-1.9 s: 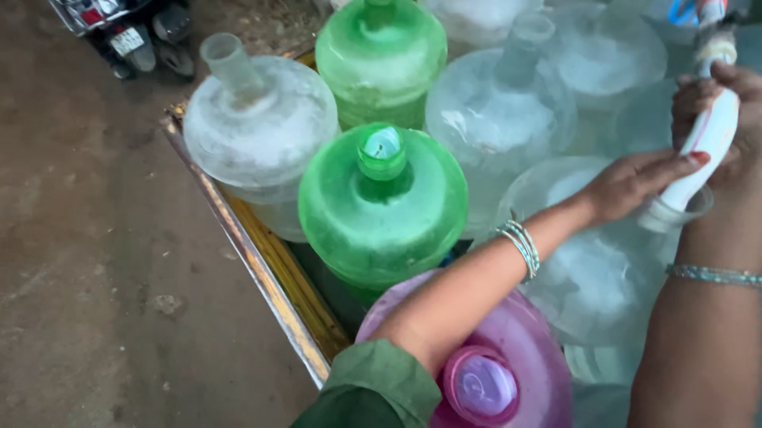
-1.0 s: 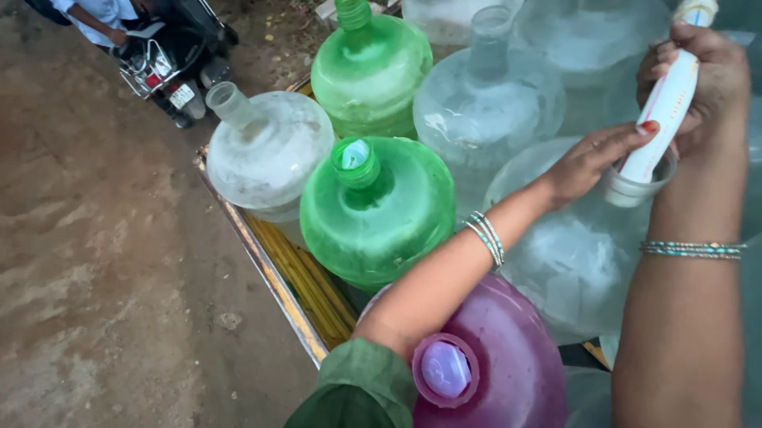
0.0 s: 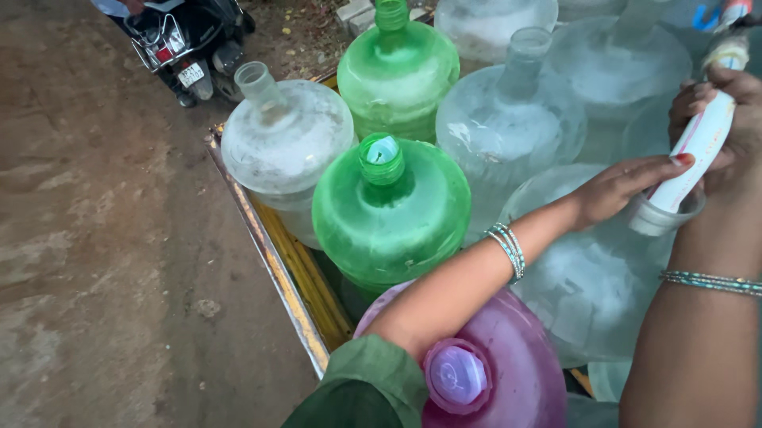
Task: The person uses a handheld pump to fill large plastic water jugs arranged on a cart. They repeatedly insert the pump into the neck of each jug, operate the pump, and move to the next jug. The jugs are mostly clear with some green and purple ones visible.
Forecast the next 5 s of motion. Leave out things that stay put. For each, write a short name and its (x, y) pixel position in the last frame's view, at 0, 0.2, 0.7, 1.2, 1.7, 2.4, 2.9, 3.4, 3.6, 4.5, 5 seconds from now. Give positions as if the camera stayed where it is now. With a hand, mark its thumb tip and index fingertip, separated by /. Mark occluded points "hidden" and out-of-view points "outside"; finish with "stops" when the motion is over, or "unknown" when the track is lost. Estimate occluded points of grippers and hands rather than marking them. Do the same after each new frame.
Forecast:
white hose with red stripe: (701, 141) (707, 139) (713, 143) (710, 156) (706, 156) (702, 169) (707, 166) (683, 188) (686, 185) (686, 189) (703, 163)
left hand: (674, 166)/(698, 174) (676, 162)/(701, 170) (692, 163)/(715, 169) (702, 162)/(730, 166) (697, 165)/(721, 171) (693, 165)/(720, 167) (701, 164)/(729, 168) (682, 166)/(702, 174) (681, 166)/(703, 178) (685, 169)/(708, 178) (693, 166)/(719, 170)
right hand: (713, 69)/(698, 82) (715, 65)/(700, 80) (718, 64)/(702, 76) (695, 79)/(733, 80) (697, 86)/(727, 85) (699, 72)/(715, 70) (699, 71)/(702, 70) (696, 75)/(696, 74) (697, 75)/(695, 74) (701, 78)/(694, 76) (692, 81)/(720, 77)

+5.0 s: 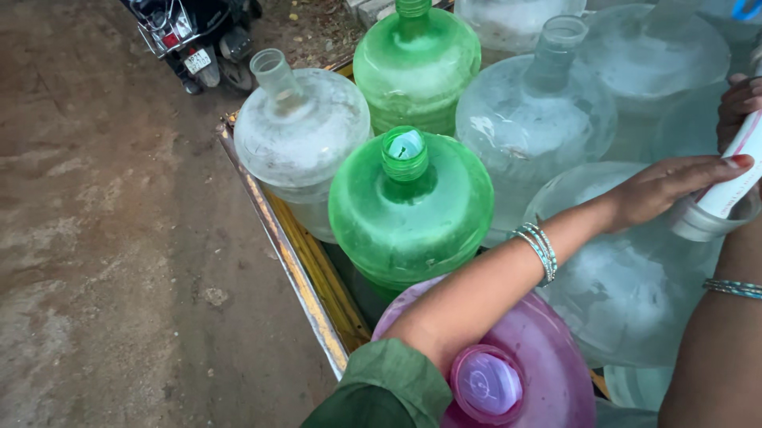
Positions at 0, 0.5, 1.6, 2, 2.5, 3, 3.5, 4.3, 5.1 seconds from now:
white hose with red stripe: (741, 163) hidden (728, 174) (734, 159) (734, 159) (730, 165) (750, 144) (749, 142) (743, 144)
left hand: (729, 166)/(754, 170) (715, 170)/(736, 177) (722, 166)/(742, 180) (720, 167)/(745, 171) (720, 166)/(748, 169) (723, 165)/(747, 168) (725, 163)/(750, 174) (721, 165)/(745, 172) (710, 168)/(732, 171)

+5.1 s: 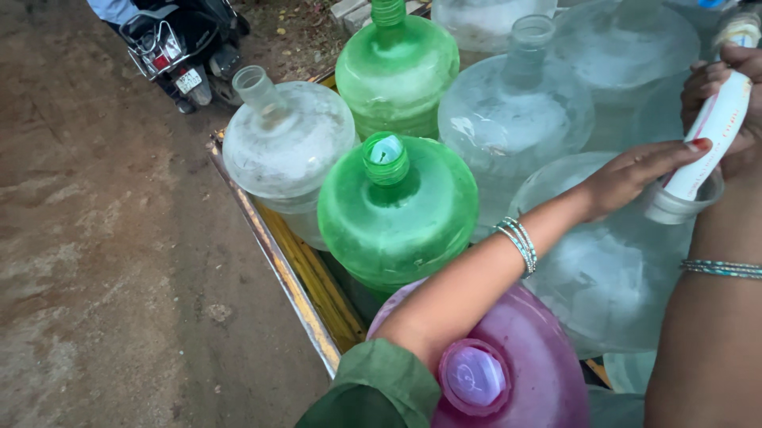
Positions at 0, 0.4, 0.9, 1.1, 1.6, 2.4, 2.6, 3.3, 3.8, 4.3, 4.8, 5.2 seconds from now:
white hose with red stripe: (717, 127) (709, 130) (696, 136) (696, 137) (700, 136) (705, 123) (710, 123) (695, 144) (695, 144) (696, 138) (699, 135) (704, 129)
right hand: (729, 43)/(706, 64) (720, 42)/(705, 64) (682, 56)/(723, 59) (684, 55)/(718, 58) (702, 51)/(713, 56) (718, 45)/(705, 62) (717, 41)/(701, 60) (707, 60)/(708, 50) (704, 53)/(711, 50) (693, 60)/(714, 61) (694, 57)/(710, 60) (712, 53)/(704, 59)

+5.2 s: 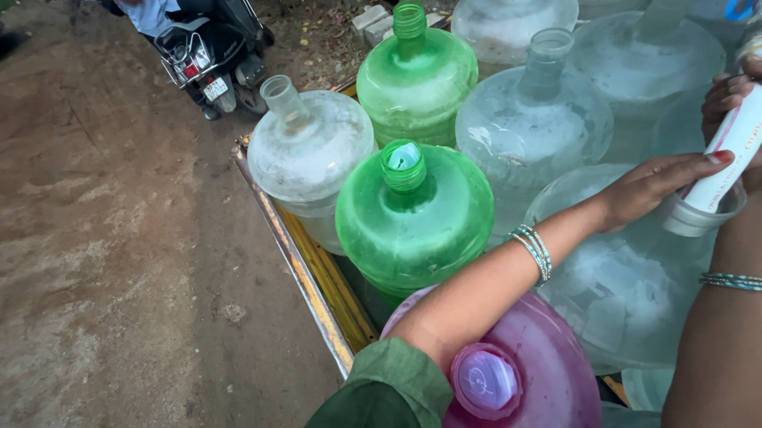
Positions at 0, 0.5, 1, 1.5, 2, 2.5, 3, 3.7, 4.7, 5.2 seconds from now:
white hose with red stripe: (733, 144) (740, 141) (732, 142) (711, 140) (712, 143) (716, 143) (732, 139) (728, 138) (737, 140) (738, 138)
left hand: (707, 164)/(730, 166) (708, 163)/(735, 165) (705, 164)/(726, 174) (688, 171)/(705, 186) (690, 177)/(711, 186) (658, 149)/(712, 178) (722, 208)/(732, 196) (708, 202)/(722, 194) (716, 180)/(734, 185) (717, 179)/(735, 183)
right hand: (742, 67)/(734, 73) (751, 56)/(739, 80) (756, 56)/(753, 71) (737, 53)/(728, 69) (738, 57)/(726, 66) (743, 52)/(734, 69) (752, 52)/(742, 68) (747, 57)/(745, 75) (749, 63)/(738, 79) (751, 59)/(738, 76)

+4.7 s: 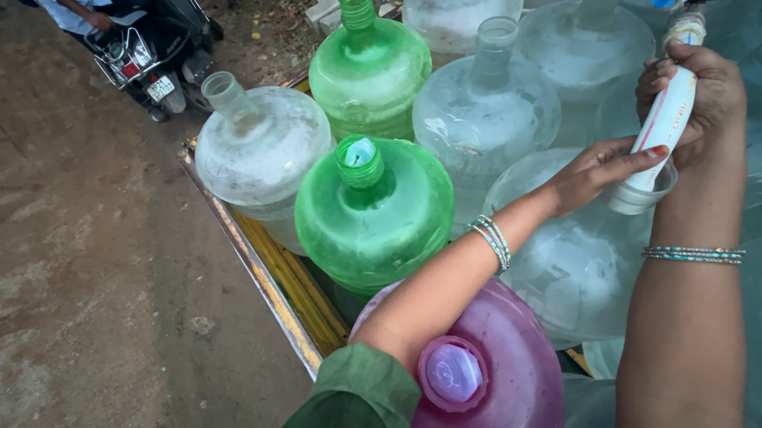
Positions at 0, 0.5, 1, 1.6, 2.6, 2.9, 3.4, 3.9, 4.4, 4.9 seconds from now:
white hose with red stripe: (667, 120) (668, 118) (667, 120) (664, 121) (650, 120) (651, 121) (658, 120) (660, 121) (662, 120) (654, 118)
left hand: (651, 158)/(667, 162) (652, 157)/(668, 160) (651, 157)/(667, 161) (648, 158)/(665, 160) (638, 156)/(659, 160) (636, 157)/(651, 167) (641, 158)/(657, 156) (644, 158)/(659, 159) (646, 158)/(660, 162) (638, 156)/(653, 157)

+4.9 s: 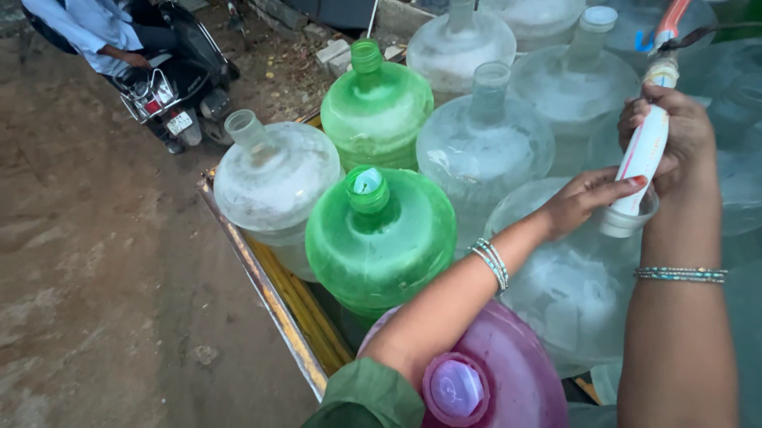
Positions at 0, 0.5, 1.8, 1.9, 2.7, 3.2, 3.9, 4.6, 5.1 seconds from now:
white hose with red stripe: (645, 150) (644, 157) (651, 157) (651, 157) (652, 161) (649, 162) (660, 165) (665, 159) (674, 157)
left hand: (632, 185)/(648, 186) (628, 179)/(642, 198) (630, 181)/(653, 190) (630, 182)/(653, 191) (630, 184)/(653, 187) (646, 217)/(652, 201) (668, 234)/(670, 187) (663, 235)/(672, 192) (668, 227)/(672, 194)
right hand: (647, 85)/(640, 98) (651, 83)/(645, 96) (657, 79)/(644, 97) (659, 81)/(647, 100) (671, 76)/(656, 100) (667, 77)/(647, 100) (676, 84)/(654, 104) (691, 78)/(659, 107) (676, 89)/(664, 106)

